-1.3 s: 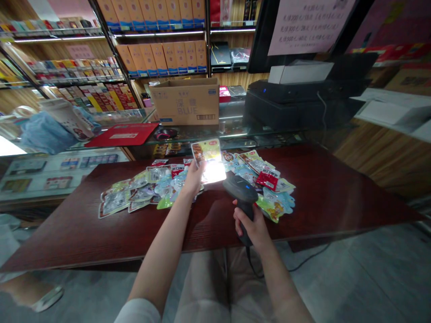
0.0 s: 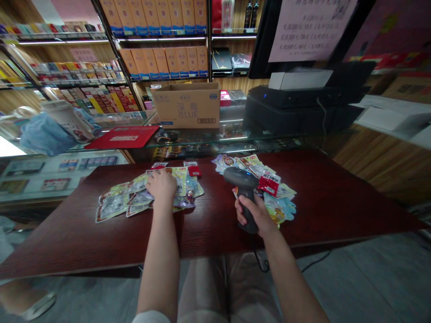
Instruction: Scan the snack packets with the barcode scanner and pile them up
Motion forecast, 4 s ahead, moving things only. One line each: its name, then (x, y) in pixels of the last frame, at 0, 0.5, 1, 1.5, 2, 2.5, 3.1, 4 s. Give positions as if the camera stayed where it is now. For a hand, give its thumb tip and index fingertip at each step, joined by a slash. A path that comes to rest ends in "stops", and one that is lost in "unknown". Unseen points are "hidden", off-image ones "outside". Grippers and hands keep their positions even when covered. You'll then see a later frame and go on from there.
black barcode scanner: (244, 189) (263, 169) (264, 167) (262, 169) (263, 171) (263, 170) (263, 170) (236, 164)
yellow and clear snack packet: (178, 181) (187, 179) stops
light blue spouted pouch: (245, 175) (245, 175) (245, 175) (244, 175) (239, 173) (239, 174) (236, 172) (188, 161)
left hand: (170, 175)/(165, 174) (183, 171)/(180, 165) (245, 176)/(238, 176) (243, 175)/(237, 172) (233, 168)/(227, 164) (231, 169)/(225, 165) (230, 168)/(224, 164) (184, 157)/(181, 151)
right hand: (239, 196)/(234, 192) (260, 172)/(261, 178) (259, 164)/(259, 168) (257, 166)/(254, 167) (258, 166)/(254, 166) (258, 166)/(254, 166) (258, 166)/(254, 166) (231, 169)/(233, 170)

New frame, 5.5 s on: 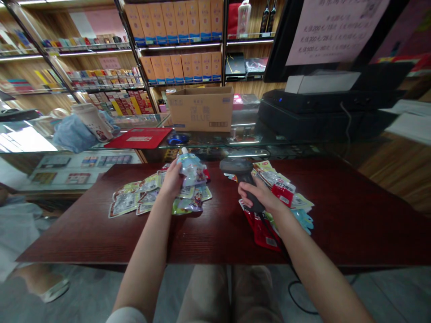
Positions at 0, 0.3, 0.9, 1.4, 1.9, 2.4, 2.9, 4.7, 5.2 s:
black barcode scanner: (244, 178) (249, 176) (269, 172) (286, 168) (289, 168) (291, 168) (273, 170) (246, 176) (265, 174)
light blue spouted pouch: (192, 170) (177, 177) (180, 181) stops
light blue spouted pouch: (236, 168) (236, 168) (236, 168) (240, 169) (238, 168) (244, 168) (223, 164) (174, 171) (169, 178)
left hand: (183, 162)/(184, 159) (175, 167)/(171, 165) (174, 168)/(169, 163) (235, 183)/(235, 164) (235, 179)/(235, 171) (236, 172)/(237, 170) (215, 156)/(216, 159) (163, 160)/(168, 162) (159, 172)/(159, 174)
right hand: (238, 184)/(239, 184) (244, 180)/(249, 185) (262, 170)/(265, 175) (280, 166)/(280, 170) (284, 165)/(282, 169) (285, 165)/(281, 168) (268, 171)/(269, 175) (243, 182)/(236, 177) (261, 177)/(261, 181)

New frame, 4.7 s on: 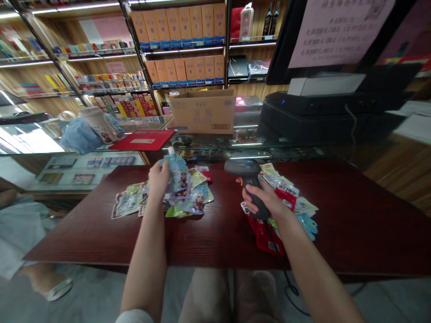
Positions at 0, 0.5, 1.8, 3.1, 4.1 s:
black barcode scanner: (249, 179) (268, 177) (307, 182) (304, 184) (271, 183)
light blue spouted pouch: (176, 173) (171, 180) (164, 190) stops
yellow and clear snack packet: hidden hidden (269, 175) (270, 176) (226, 156)
left hand: (166, 162)/(170, 164) (162, 174)/(162, 175) (267, 176)/(253, 171) (265, 177)/(258, 173) (223, 163)/(218, 154)
right hand: (245, 186)/(238, 180) (263, 180)/(263, 184) (303, 181)/(298, 183) (299, 182)/(294, 182) (266, 187)/(264, 186)

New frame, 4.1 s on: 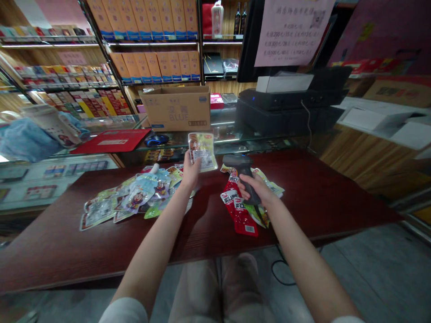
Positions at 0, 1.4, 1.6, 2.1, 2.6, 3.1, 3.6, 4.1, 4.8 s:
black barcode scanner: (242, 173) (239, 176) (239, 176) (245, 175) (265, 174) (280, 173) (281, 176) (280, 178) (278, 178)
light blue spouted pouch: (140, 192) (140, 192) (142, 190) (148, 186) (155, 181) (121, 223) stops
yellow and clear snack packet: (203, 152) (181, 157) (160, 166) (156, 179) (176, 186) (205, 208) (201, 206) (197, 207) (186, 209)
left hand: (200, 158)/(195, 151) (175, 162)/(175, 153) (153, 169)/(149, 160) (144, 180)/(140, 173) (163, 178)/(159, 172) (209, 196)/(210, 192) (206, 196)/(207, 195) (202, 197)/(203, 197) (216, 197)/(211, 193)
right hand: (239, 177)/(238, 177) (235, 180)/(233, 180) (236, 180)/(234, 180) (242, 178)/(243, 182) (260, 174)/(264, 182) (276, 176)/(271, 177) (277, 178)/(277, 183) (276, 181)/(278, 187) (274, 181)/(270, 182)

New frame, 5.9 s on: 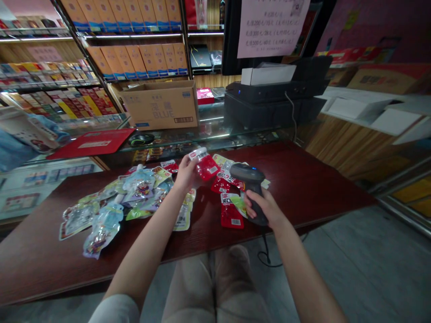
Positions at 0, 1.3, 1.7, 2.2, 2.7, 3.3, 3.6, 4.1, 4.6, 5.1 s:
black barcode scanner: (251, 186) (242, 201) (247, 201) (257, 201) (265, 202) (248, 205) (234, 202) (227, 201) (229, 202) (234, 203)
red snack packet: (204, 165) (171, 187) (181, 194) stops
red snack packet: (221, 183) (221, 183) (221, 183) (223, 181) (222, 181) (196, 163) (189, 160) (188, 160) (186, 164) (149, 192)
left hand: (198, 158)/(195, 157) (172, 174)/(172, 172) (171, 180)/(170, 179) (217, 184)/(213, 183) (216, 185)/(214, 182) (194, 167)/(192, 164) (190, 167)/(192, 156) (189, 166)/(191, 155) (187, 163)/(188, 162) (149, 184)/(144, 176)
right hand: (246, 191)/(244, 190) (234, 209)/(240, 217) (238, 207)/(243, 211) (248, 208)/(250, 210) (256, 207)/(257, 208) (240, 213)/(240, 210) (225, 209)/(230, 213) (218, 207)/(221, 206) (221, 208)/(227, 214) (225, 212)/(232, 218)

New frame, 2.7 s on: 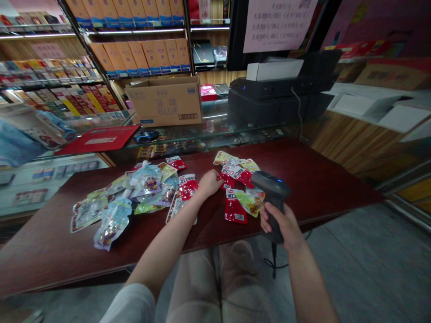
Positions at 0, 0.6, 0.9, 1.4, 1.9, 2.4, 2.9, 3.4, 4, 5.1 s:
black barcode scanner: (273, 197) (255, 200) (241, 197) (234, 196) (237, 197) (242, 198) (261, 198) (284, 189) (291, 197) (260, 207)
red snack packet: (228, 177) (202, 159) (195, 156) (193, 156) (191, 160) (155, 187) (160, 190) (183, 196) (177, 197) (177, 197)
red snack packet: (235, 207) (235, 207) (235, 207) (235, 207) (235, 207) (235, 207) (235, 207) (235, 207) (233, 204) (205, 173)
left hand: (222, 181)/(219, 178) (200, 163)/(198, 160) (196, 163)/(198, 152) (195, 161)/(197, 151) (194, 159)/(194, 158) (156, 179)/(151, 171) (156, 185)/(154, 181) (180, 189)/(176, 183) (236, 203)/(227, 192) (206, 168)/(198, 162)
right hand: (264, 202)/(264, 203) (247, 207)/(247, 205) (233, 204)/(237, 208) (225, 201)/(228, 201) (229, 203)/(234, 209) (233, 206)/(239, 212) (253, 203)/(251, 200) (274, 195)/(273, 193) (282, 201)/(278, 198) (254, 214)/(249, 209)

